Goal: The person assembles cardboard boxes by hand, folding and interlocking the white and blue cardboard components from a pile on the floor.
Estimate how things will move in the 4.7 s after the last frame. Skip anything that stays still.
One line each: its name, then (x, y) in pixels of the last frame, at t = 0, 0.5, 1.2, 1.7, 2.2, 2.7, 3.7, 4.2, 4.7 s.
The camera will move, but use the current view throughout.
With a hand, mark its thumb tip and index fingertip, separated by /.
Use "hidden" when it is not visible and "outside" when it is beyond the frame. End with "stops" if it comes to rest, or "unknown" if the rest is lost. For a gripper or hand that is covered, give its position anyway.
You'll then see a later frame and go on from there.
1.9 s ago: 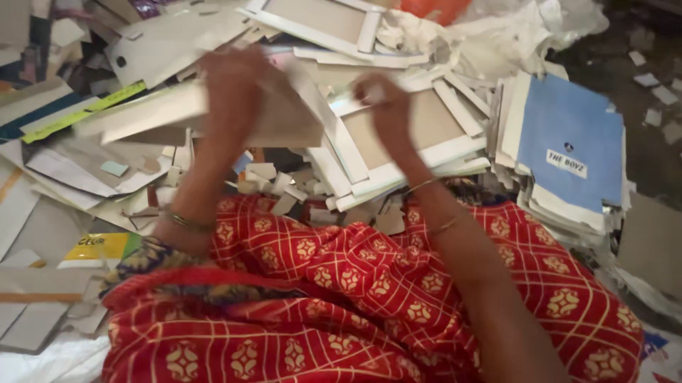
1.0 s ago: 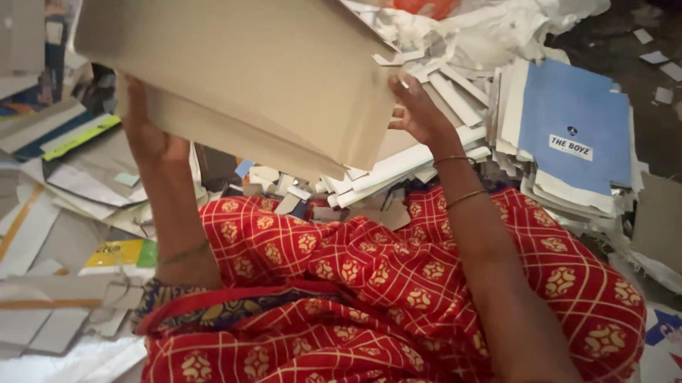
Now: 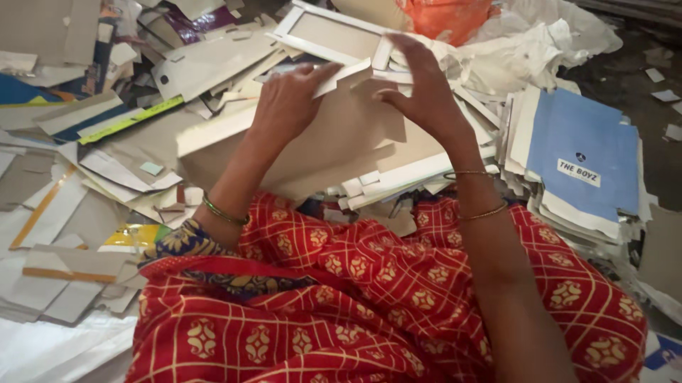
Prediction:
light green printed cardboard box blank: (298, 133) (295, 150) (326, 159) (215, 92) (218, 100) (230, 66) (314, 123) (314, 127) (312, 113)
left hand: (329, 93)/(337, 67) (338, 124)/(336, 115) (334, 106)/(336, 103) (340, 107)/(346, 100) (237, 35)/(223, 12) (175, 92)/(175, 84) (262, 126)/(262, 121) (257, 126)/(274, 118) (251, 122)/(267, 110)
right hand: (381, 92)/(392, 51) (357, 124)/(362, 123) (344, 107)/(346, 104) (359, 113)/(360, 108) (546, 21)/(536, 14) (448, 33)/(452, 18) outside outside (373, 66)/(370, 82)

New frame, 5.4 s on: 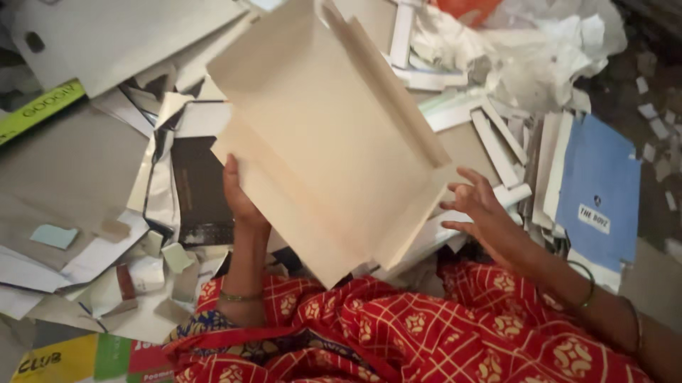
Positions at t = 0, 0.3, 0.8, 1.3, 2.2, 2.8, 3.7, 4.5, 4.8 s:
light green printed cardboard box blank: (328, 144) (348, 175) (383, 172) (495, 161) (467, 244) (479, 252) (520, 194) (566, 198) (595, 164)
left hand: (226, 158)/(248, 136) (244, 159)/(264, 141) (265, 152)/(279, 136) (292, 206)/(258, 164) (404, 290)/(390, 274) (402, 250)/(384, 252) (180, 151)/(169, 136) (342, 214)/(307, 146) (299, 195)/(301, 153)
right hand: (461, 189)/(460, 171) (463, 177)/(483, 140) (483, 129)/(475, 112) (457, 166)/(440, 147) (411, 302)/(399, 260) (417, 302)/(424, 286) (550, 180)/(543, 176) outside outside

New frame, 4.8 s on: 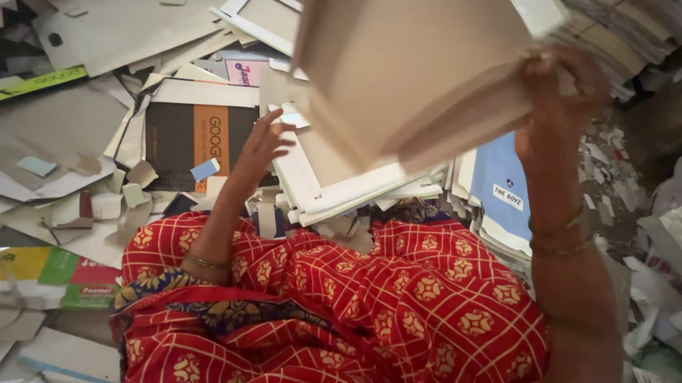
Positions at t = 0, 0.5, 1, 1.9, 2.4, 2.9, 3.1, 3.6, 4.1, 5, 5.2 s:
light green printed cardboard box blank: (416, 69) (352, 153) (346, 161) (366, 98) (387, 99) (364, 151) (379, 147) (387, 97) (389, 70) (538, 171) (530, 174)
left hand: (275, 125)/(283, 112) (281, 155)/(280, 140) (281, 164)/(280, 151) (293, 153)/(279, 129) (292, 152)/(286, 130) (236, 84)/(230, 53) (278, 63)/(271, 26) (231, 18)/(219, 18) (245, 49)/(237, 21) (309, 134)/(319, 120) (301, 148)/(310, 138)
right hand: (527, 71)/(533, 64) (383, 230)/(373, 228) (415, 183)/(411, 187) (418, 164)/(432, 140) (445, 145)/(445, 133) (442, 159)/(437, 151) (444, 155)/(439, 147) (566, 106)/(541, 110) (527, 98)/(487, 82) (528, 230)/(552, 230) (519, 226)/(543, 228)

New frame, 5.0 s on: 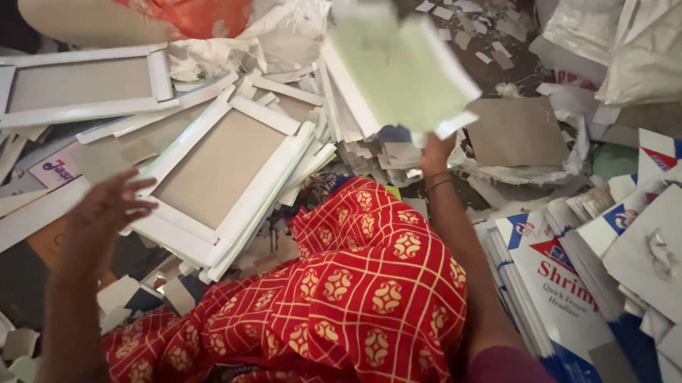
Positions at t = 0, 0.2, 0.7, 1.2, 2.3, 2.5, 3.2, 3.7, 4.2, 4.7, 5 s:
light green printed cardboard box blank: (396, 74) (392, 82) (407, 78) (396, 85) (384, 102) stops
brown cardboard box blank with white folded flaps: (221, 167) (221, 167) (221, 167) (221, 167) (221, 167) (189, 178) (152, 80) (50, 152) (34, 184) (111, 156) (94, 158)
left hand: (128, 196)/(134, 172) (139, 211)/(146, 192) (141, 221)/(148, 204) (137, 218)/(143, 201) (176, 210)/(192, 199) (180, 213)/(200, 200) (139, 214)/(152, 197) (143, 213)/(133, 181) (150, 200)/(134, 190) (153, 202)/(168, 193) (145, 205)/(151, 189)
right hand: (430, 128)/(450, 115) (421, 130)/(443, 118) (427, 132)/(450, 123) (422, 131)/(435, 126) (228, 160)/(200, 144) (231, 160)/(208, 145) (177, 3)/outside (118, 98)/(117, 88) (173, 117)/(187, 98) (266, 94)/(270, 84) (259, 84)/(258, 71)

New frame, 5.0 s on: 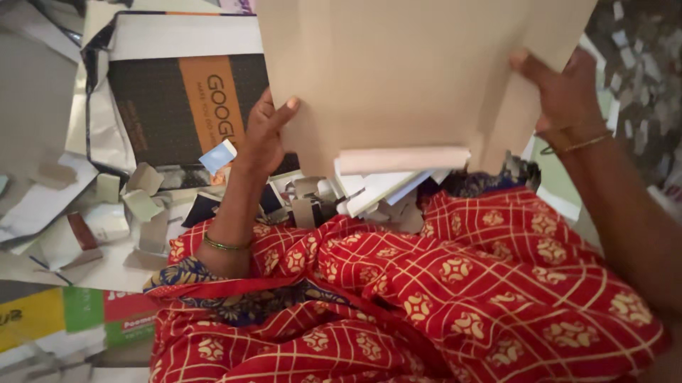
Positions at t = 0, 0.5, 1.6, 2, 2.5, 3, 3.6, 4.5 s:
brown cardboard box blank with white folded flaps: (410, 64) (461, 62) (487, 53) (495, 9) (513, 118) (360, 306) (370, 274) hidden
left hand: (293, 105)/(298, 88) (311, 139)/(338, 111) (321, 139)/(327, 114) (208, 111)/(234, 94) outside (411, 103)/(412, 102) (417, 185)/(397, 174) unknown
right hand: (512, 65)/(513, 49) (517, 70)/(531, 44) (525, 91)/(524, 74) (502, 99)/(500, 92) (484, 115)/(476, 102) (485, 153)/(514, 100) (423, 187)/(417, 175) (476, 141)/(461, 131)

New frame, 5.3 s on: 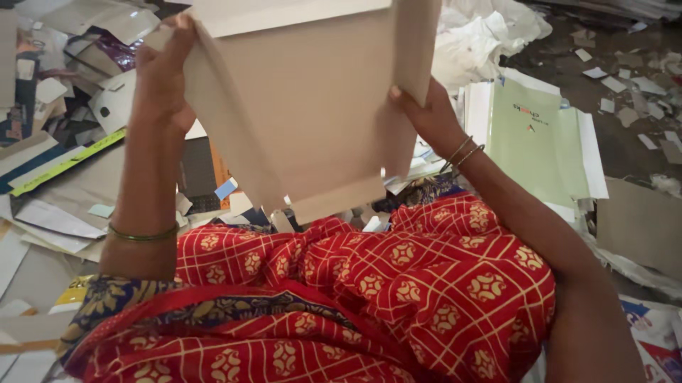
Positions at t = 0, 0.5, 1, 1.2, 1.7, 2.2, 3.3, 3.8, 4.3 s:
brown cardboard box blank with white folded flaps: (309, 106) (333, 102) (351, 105) (362, 108) (365, 82) (361, 74) (290, 176) (289, 184) (307, 165)
left hand: (191, 27)/(194, 21) (305, 108)/(293, 63) (350, 210)/(342, 198) (336, 196)/(321, 189) (275, 172)/(280, 163) (229, 118)/(238, 108) (289, 156)/(274, 157) (299, 165)/(290, 169) (121, 122)/(132, 124)
right hand: (393, 96)/(402, 72) (408, 78)/(410, 65) (446, 74)/(463, 50) (435, 79)/(448, 57) (414, 98)/(419, 71) (413, 116)/(416, 100) (316, 154)/(307, 149) (304, 172)/(315, 166) (352, 105)/(347, 109)

